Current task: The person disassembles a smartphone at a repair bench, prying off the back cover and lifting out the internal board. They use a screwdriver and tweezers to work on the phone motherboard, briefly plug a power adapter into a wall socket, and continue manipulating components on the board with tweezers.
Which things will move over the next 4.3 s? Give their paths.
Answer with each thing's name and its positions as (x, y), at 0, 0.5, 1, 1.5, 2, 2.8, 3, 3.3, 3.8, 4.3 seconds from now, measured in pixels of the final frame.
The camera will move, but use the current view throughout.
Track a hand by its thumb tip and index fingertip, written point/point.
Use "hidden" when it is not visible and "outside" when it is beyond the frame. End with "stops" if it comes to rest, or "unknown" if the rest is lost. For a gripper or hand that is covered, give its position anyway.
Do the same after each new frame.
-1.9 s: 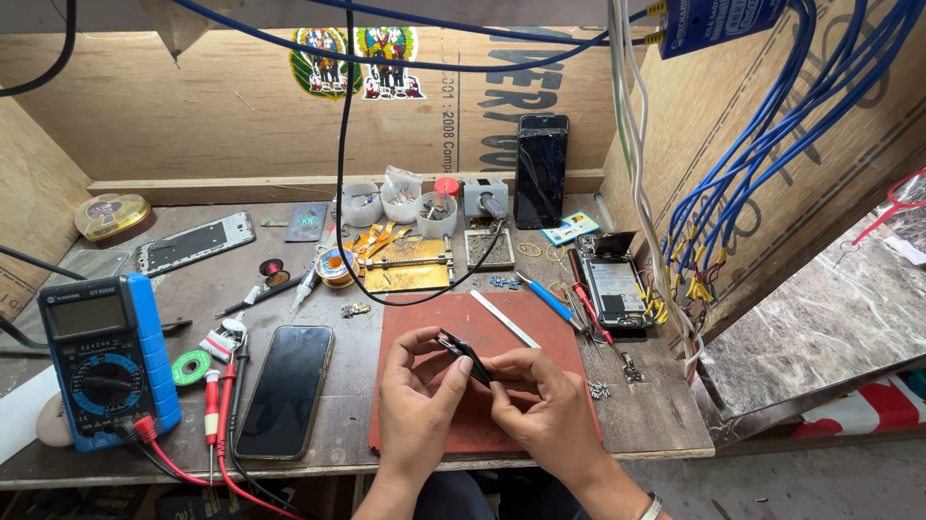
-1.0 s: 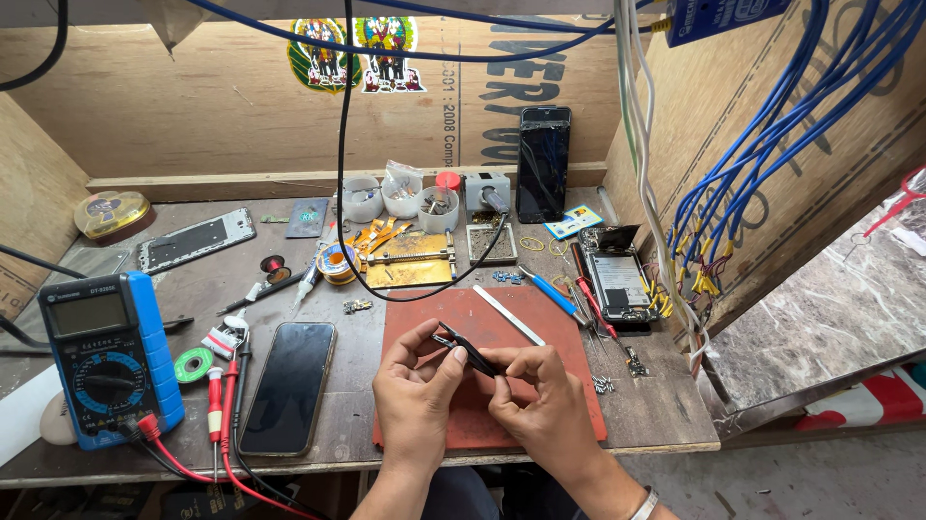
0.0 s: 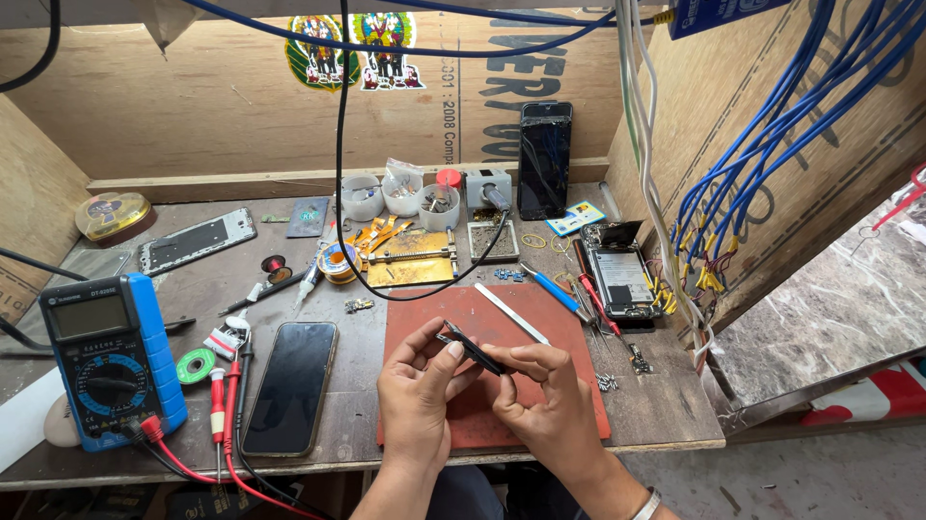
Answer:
black plastic phone back cover: (477, 350) (487, 356) (501, 321) (512, 328) stops
phone motherboard with copper patch: (451, 339) (467, 355) (463, 362) (452, 374) (477, 390) (491, 367) stops
phone frame section with gray metal plate: (466, 348) (467, 357) (459, 366) (451, 377) (476, 393) (491, 370) stops
left hand: (454, 347)/(443, 322) (442, 343)/(442, 325) (438, 351)/(427, 314) (422, 340)/(456, 317) (443, 337)/(486, 356) (484, 404)/(471, 332) stops
right hand: (497, 377)/(519, 348) (495, 376)/(521, 347) (525, 351)/(551, 314) (544, 351)/(557, 314) (503, 380)/(488, 349) (523, 382)/(513, 331) stops

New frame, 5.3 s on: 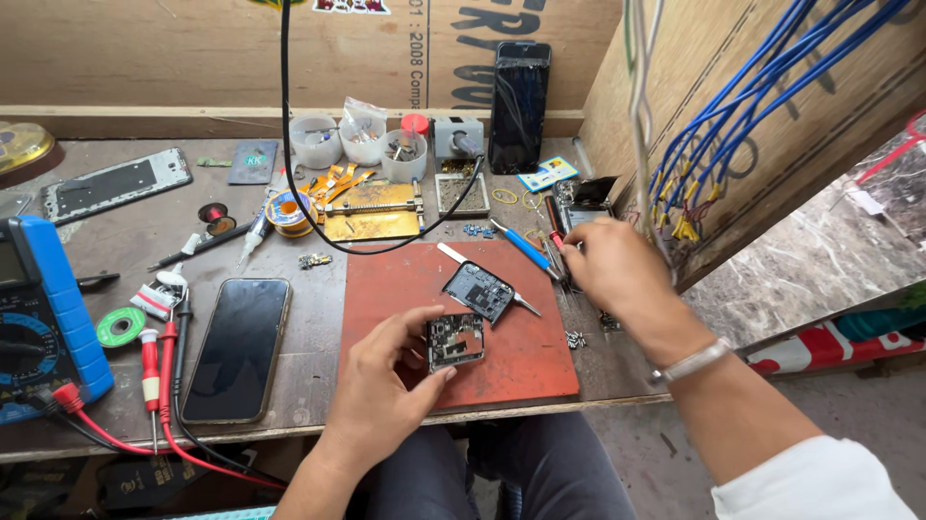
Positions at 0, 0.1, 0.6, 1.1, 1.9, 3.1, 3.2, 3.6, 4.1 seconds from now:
slim red precision screwdriver: (558, 243) (558, 243) (553, 225) (538, 265) (509, 288) (482, 296) (480, 299) (483, 290) (488, 295)
left hand: (449, 370)/(441, 311) (446, 370)/(438, 311) (439, 379)/(421, 326) (437, 374)/(419, 305) stops
right hand: (564, 246)/(569, 240) (560, 242)/(571, 243) (548, 240)/(571, 237) (542, 255)/(558, 232) (506, 300)/(535, 242) (481, 293)/(488, 251) (501, 299)/(494, 262) (478, 307)/(495, 255) (489, 301)/(499, 256)

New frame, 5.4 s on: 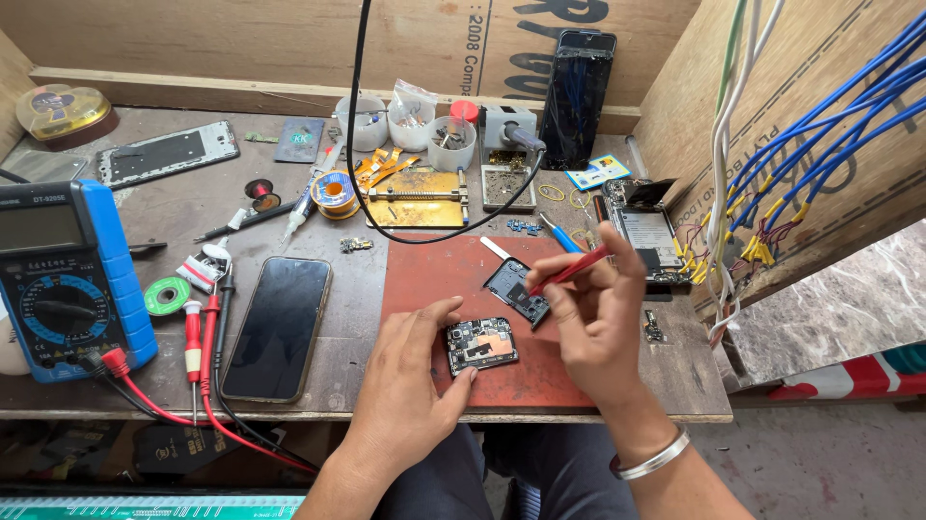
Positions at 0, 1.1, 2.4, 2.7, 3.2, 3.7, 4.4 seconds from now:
black plastic phone back cover: (517, 289) (517, 289) (441, 271) (429, 271) stops
slim red precision screwdriver: (570, 270) (592, 247) (487, 218) (506, 222) (576, 315) (598, 293) (592, 310)
silver metal tweezers: (496, 250) (496, 250) (495, 248) (486, 243) (525, 272) stops
right hand: (549, 287)/(601, 227) (575, 246)/(580, 247) (470, 251)/(488, 236) (478, 249)/(503, 243) (572, 309)/(545, 349) (593, 282)/(572, 290) (582, 303)/(566, 307)

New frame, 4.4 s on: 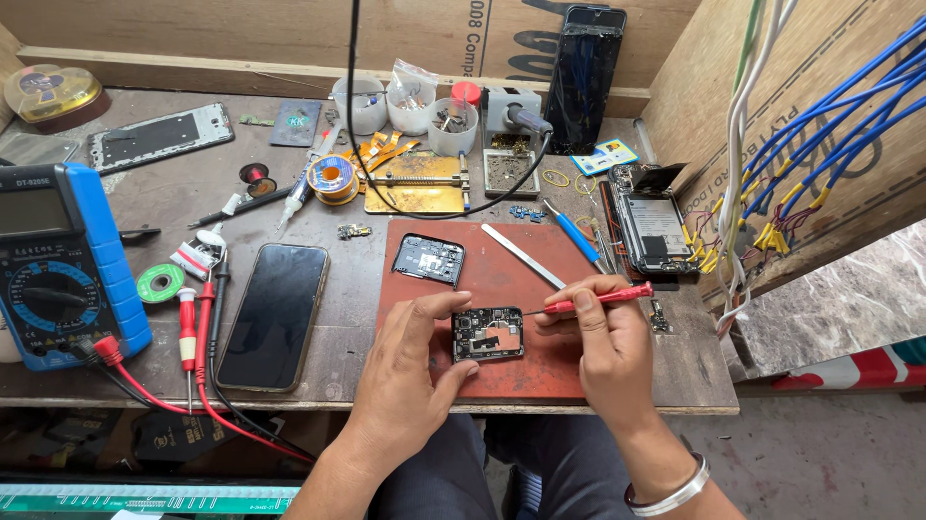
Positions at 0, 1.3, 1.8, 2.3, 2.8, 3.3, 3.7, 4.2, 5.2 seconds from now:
slim red precision screwdriver: (596, 299) (574, 288) (568, 292) (568, 324) (559, 338) (563, 329) (563, 327) (564, 320) (572, 328)
left hand: (470, 368)/(463, 295) (476, 369)/(470, 303) (490, 370)/(471, 301) (491, 365)/(472, 304) (490, 365)/(470, 297) (485, 366)/(460, 285) stops
right hand: (586, 292)/(569, 296) (569, 277)/(557, 288) (569, 281)/(555, 293) (538, 331)/(535, 313) (520, 364)/(526, 320) (518, 360)/(525, 316) (519, 359)/(529, 318) (519, 357)/(526, 313) (525, 372)/(531, 331)

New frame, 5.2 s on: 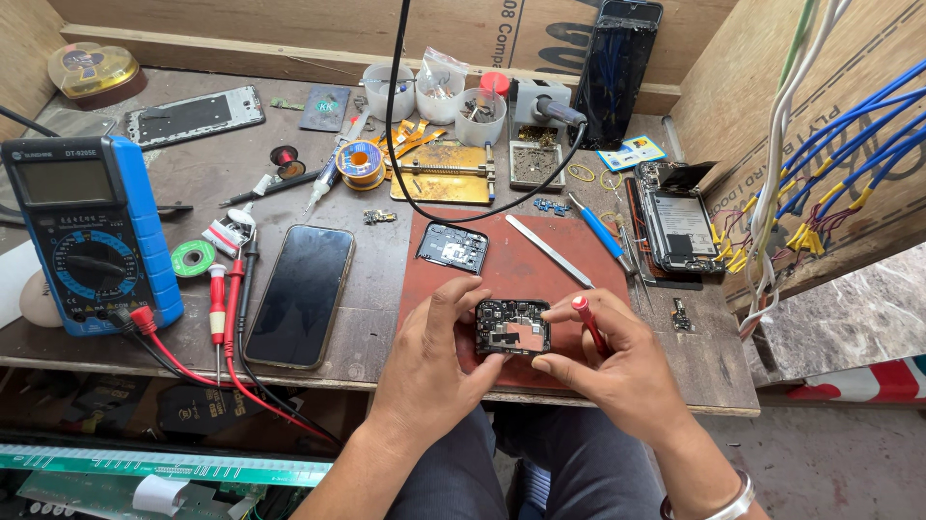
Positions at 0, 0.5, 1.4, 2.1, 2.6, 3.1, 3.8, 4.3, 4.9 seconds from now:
slim red precision screwdriver: (590, 324) (583, 330) (597, 332) (586, 325) (570, 321) (562, 322) (561, 322) (560, 322) (575, 312)
left hand: (498, 356)/(475, 280) (497, 360)/(470, 282) (498, 357)/(473, 283) (501, 351)/(480, 292) (469, 315)/(466, 308) (466, 312)/(459, 304) (465, 312)/(458, 304) (465, 308)/(459, 304) (466, 354)/(472, 285)
right hand: (541, 364)/(548, 324) (535, 369)/(543, 324) (545, 372)/(555, 327) (542, 349)/(550, 311) (534, 348)/(551, 310) (530, 350)/(547, 313) (531, 351)/(545, 312) (529, 352)/(543, 313) (528, 342)/(539, 310)

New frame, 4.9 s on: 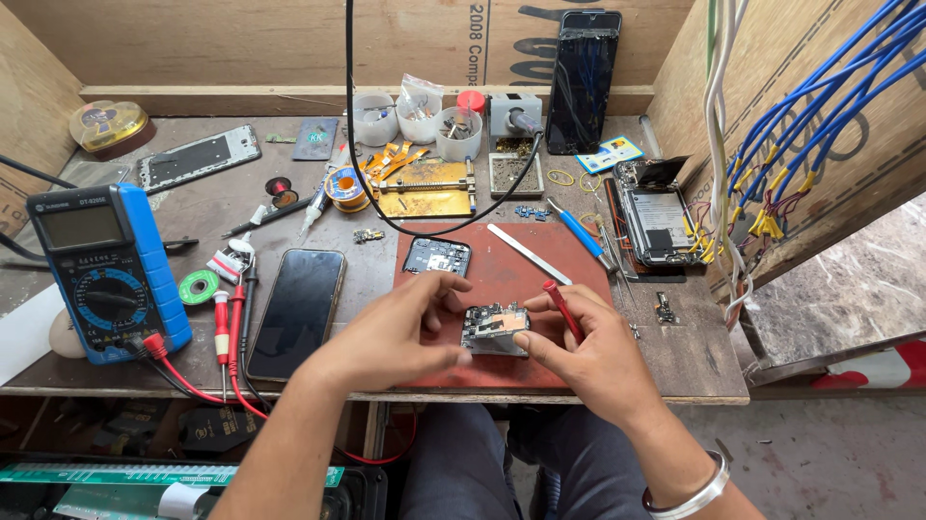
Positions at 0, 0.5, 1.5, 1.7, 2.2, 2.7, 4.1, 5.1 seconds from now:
phone motherboard with copper patch: (495, 322) (493, 321) (564, 277) (558, 283) (552, 290) (546, 294) (511, 323) (509, 325)
phone frame section with gray metal plate: (493, 341) (492, 338) (493, 329) (495, 330) (473, 314) (437, 246) stops
slim red precision screwdriver: (566, 312) (558, 319) (644, 287) (639, 291) (635, 292) (630, 297) (582, 306) (555, 323)
left hand: (460, 360)/(463, 293) (470, 369)/(462, 304) (471, 368)/(457, 275) (471, 363)/(463, 296) (455, 342)/(436, 276) (420, 266)/(390, 234) (487, 354)/(468, 275) (478, 330)/(479, 312)
right hand: (521, 344)/(531, 313) (513, 350)/(524, 309) (603, 294)/(600, 267) (596, 301)/(593, 271) (586, 309)/(590, 274) (578, 313)/(581, 279) (547, 339)/(550, 286) (530, 325)/(540, 308)

